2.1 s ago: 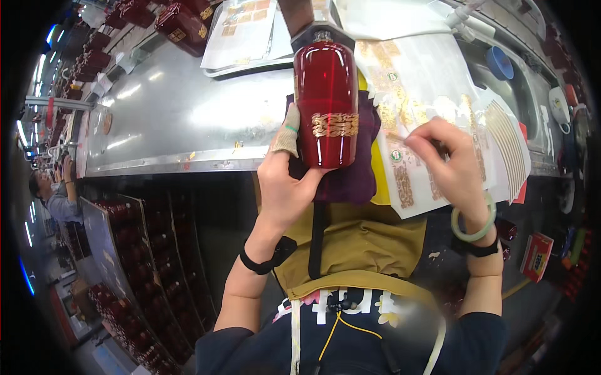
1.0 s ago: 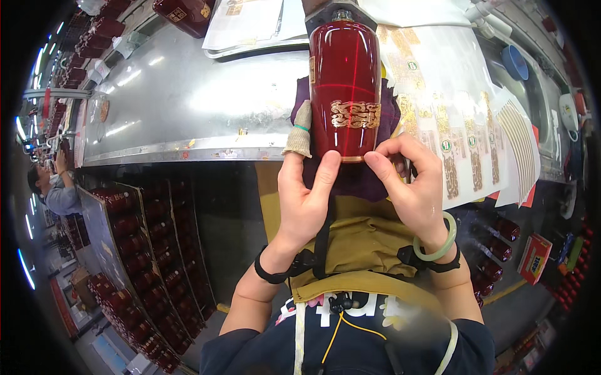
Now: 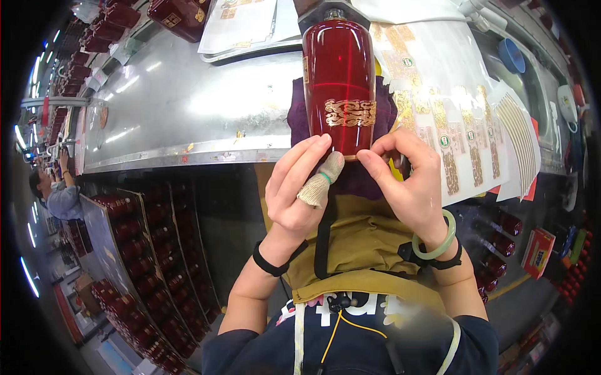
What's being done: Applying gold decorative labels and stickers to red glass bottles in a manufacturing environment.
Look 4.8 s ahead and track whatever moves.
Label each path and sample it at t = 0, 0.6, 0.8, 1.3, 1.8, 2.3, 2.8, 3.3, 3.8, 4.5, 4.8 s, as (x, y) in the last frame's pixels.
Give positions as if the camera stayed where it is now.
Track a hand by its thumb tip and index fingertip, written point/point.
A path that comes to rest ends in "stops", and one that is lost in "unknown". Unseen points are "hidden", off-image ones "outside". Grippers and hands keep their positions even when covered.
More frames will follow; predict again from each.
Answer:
dark scraper card: (396, 161) (411, 163) (411, 163) (415, 162) (414, 162) (413, 162) stops
left hand: (333, 161)/(331, 151) (326, 156)/(331, 147) (332, 155)/(343, 152) (324, 156)/(315, 143) (321, 155)/(313, 147) (327, 155)/(319, 141) (333, 157)/(329, 148) (327, 156)/(318, 149) (322, 155)/(306, 135) (316, 157)/(297, 138) (331, 155)/(325, 145)
right hand: (365, 156)/(376, 156) (379, 157)/(387, 157) (378, 155)/(386, 155) (381, 156)/(390, 156) (378, 157)/(389, 156) (378, 156)/(388, 156) (377, 157)/(388, 156) (376, 157)/(387, 156) stops

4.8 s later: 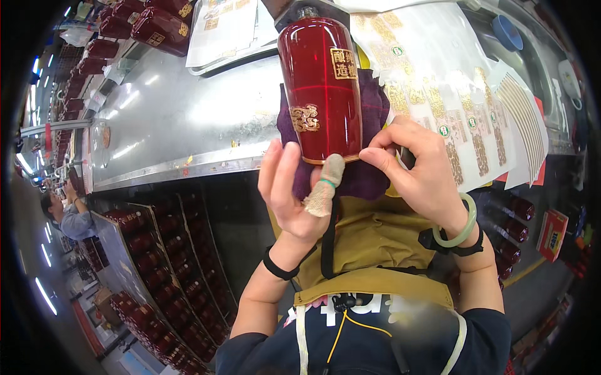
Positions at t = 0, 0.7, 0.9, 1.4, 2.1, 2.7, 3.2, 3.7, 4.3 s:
thin gold decal strip: (346, 158) (344, 160) (342, 159) (331, 162) (328, 159) (332, 159) (337, 159) (347, 158) (323, 160)
dark scraper card: (405, 157) (400, 157) (413, 142) (390, 148) (395, 154) (386, 150) (390, 148) (394, 174) (366, 170)
left hand: (323, 157)/(313, 149) (324, 161)/(309, 148) (318, 159)/(304, 143) (313, 159)/(293, 144) (337, 168)/(328, 145) (321, 156)/(289, 116) (324, 156)/(291, 114) (337, 165)/(324, 142) (317, 154)/(296, 117)
right hand: (366, 155)/(377, 152) (361, 155)/(375, 152) (374, 135)/(384, 134) (351, 154)/(361, 147) (401, 131)/(396, 118) (349, 151)/(366, 135) (352, 157)/(360, 139) (373, 141)/(367, 132) (365, 153)/(369, 140)

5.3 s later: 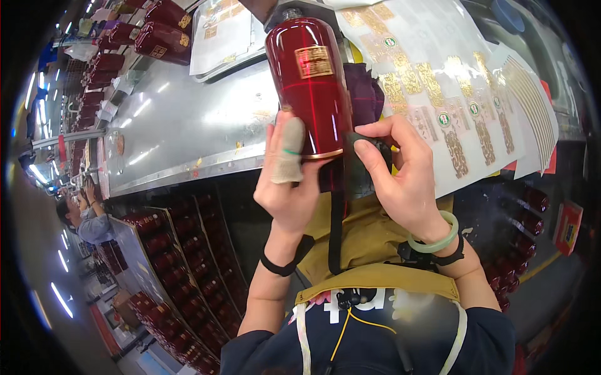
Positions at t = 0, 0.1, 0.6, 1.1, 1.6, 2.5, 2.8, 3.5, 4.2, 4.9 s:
red glass bottle: (309, 87) (308, 87) (310, 87) (300, 88) (403, 175) (459, 284) hidden hidden (465, 329) hidden
red glass bottle: (163, 44) (163, 44) (163, 44) (163, 44) (163, 44) (163, 44) (163, 44) (157, 44) (203, 141) (330, 110)
dark scraper card: (364, 165) (361, 166) (360, 172) (437, 193) (517, 219) hidden hidden (493, 143) hidden hidden
left hand: (318, 149)/(296, 115) (309, 150)/(287, 117) (309, 155)/(285, 124) (284, 57)/(301, 60) (438, 251)/(459, 147) (467, 189)/(502, 153) (403, 172)/(422, 129) (176, 39)/(167, 46) (215, 139)/(246, 78) (328, 103)/(313, 80)
right hand: (360, 145)/(363, 134) (360, 148)/(363, 137) (364, 157)/(369, 145) (365, 104)/(355, 96) (511, 235)/(512, 214) (458, 288)/(456, 290) (508, 255)/(507, 256) (479, 122)/(486, 117) (283, 205)/(279, 127) (362, 175)/(359, 69)

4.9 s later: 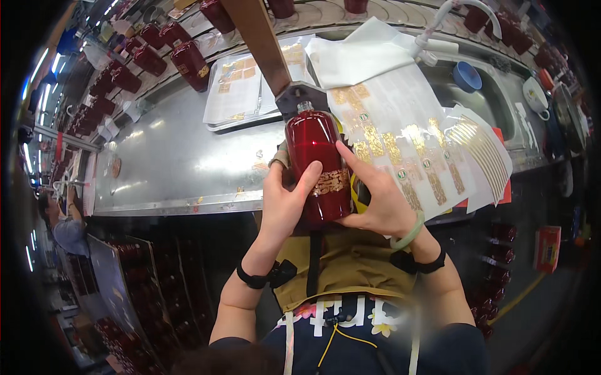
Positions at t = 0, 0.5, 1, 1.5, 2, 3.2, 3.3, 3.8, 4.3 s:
red glass bottle: (317, 167) (316, 142) (319, 141) (308, 145) (294, 155) (295, 152) (292, 153) stops
thin gold decal strip: hidden hidden hidden (448, 110) (328, 207) (320, 200) stops
dark scraper card: hidden (404, 153) (395, 168) (384, 187) (369, 210) (357, 200) stops
left hand: (317, 162)/(306, 144) (308, 176)/(279, 140) (308, 182)/(277, 145) (318, 202)/(281, 156) (308, 206)/(282, 165) unknown
right hand: (338, 215)/(339, 140) (381, 167)/(380, 140) (474, 120)/(480, 123) (459, 114)/(459, 116) (340, 206)/(344, 203) (331, 196)/(340, 197) stops

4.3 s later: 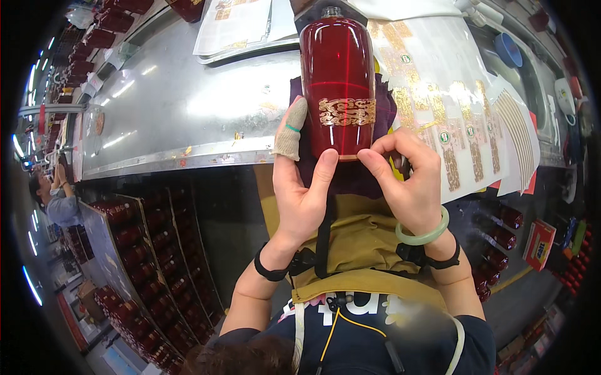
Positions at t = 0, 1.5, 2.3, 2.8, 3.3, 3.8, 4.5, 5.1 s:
dark scraper card: (400, 163) (423, 165) (423, 185) (424, 182) (420, 193) (420, 183) (423, 178) (415, 170)
left hand: (330, 153)/(301, 107) (321, 153)/(320, 144) (333, 157)/(308, 106) (324, 149)/(308, 103) (334, 153)/(306, 103) (326, 149)/(304, 102) (327, 149)/(304, 103) (321, 157)/(277, 112)
right hand: (363, 154)/(376, 156) (389, 159)/(396, 160) (382, 179)/(388, 176) (388, 174)/(393, 172) (376, 184)/(381, 180) (383, 175)/(387, 173) (386, 171)/(392, 170) (381, 162)/(387, 161)

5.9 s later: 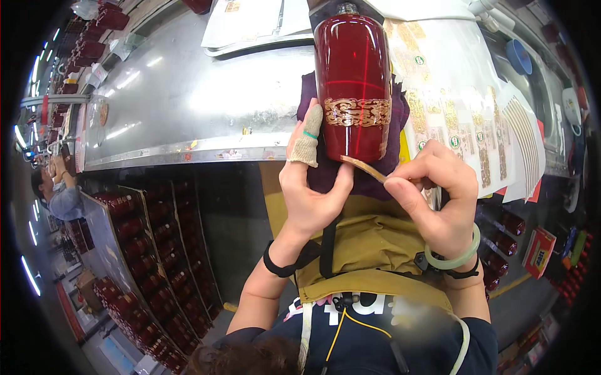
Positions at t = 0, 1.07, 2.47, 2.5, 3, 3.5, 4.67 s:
dark scraper card: (432, 196) (430, 183) (431, 174) (431, 174) (428, 171) stops
left hand: (343, 158)/(314, 109) (335, 151)/(314, 104) (339, 160)/(332, 148) (337, 158)/(333, 150) (347, 160)/(345, 144) (334, 152)/(327, 147) (337, 156)/(330, 143)
right hand: (390, 184)/(396, 179) (394, 174)/(398, 172) (397, 163)/(403, 163) (398, 163)/(403, 163) (394, 160)/(401, 159) stops

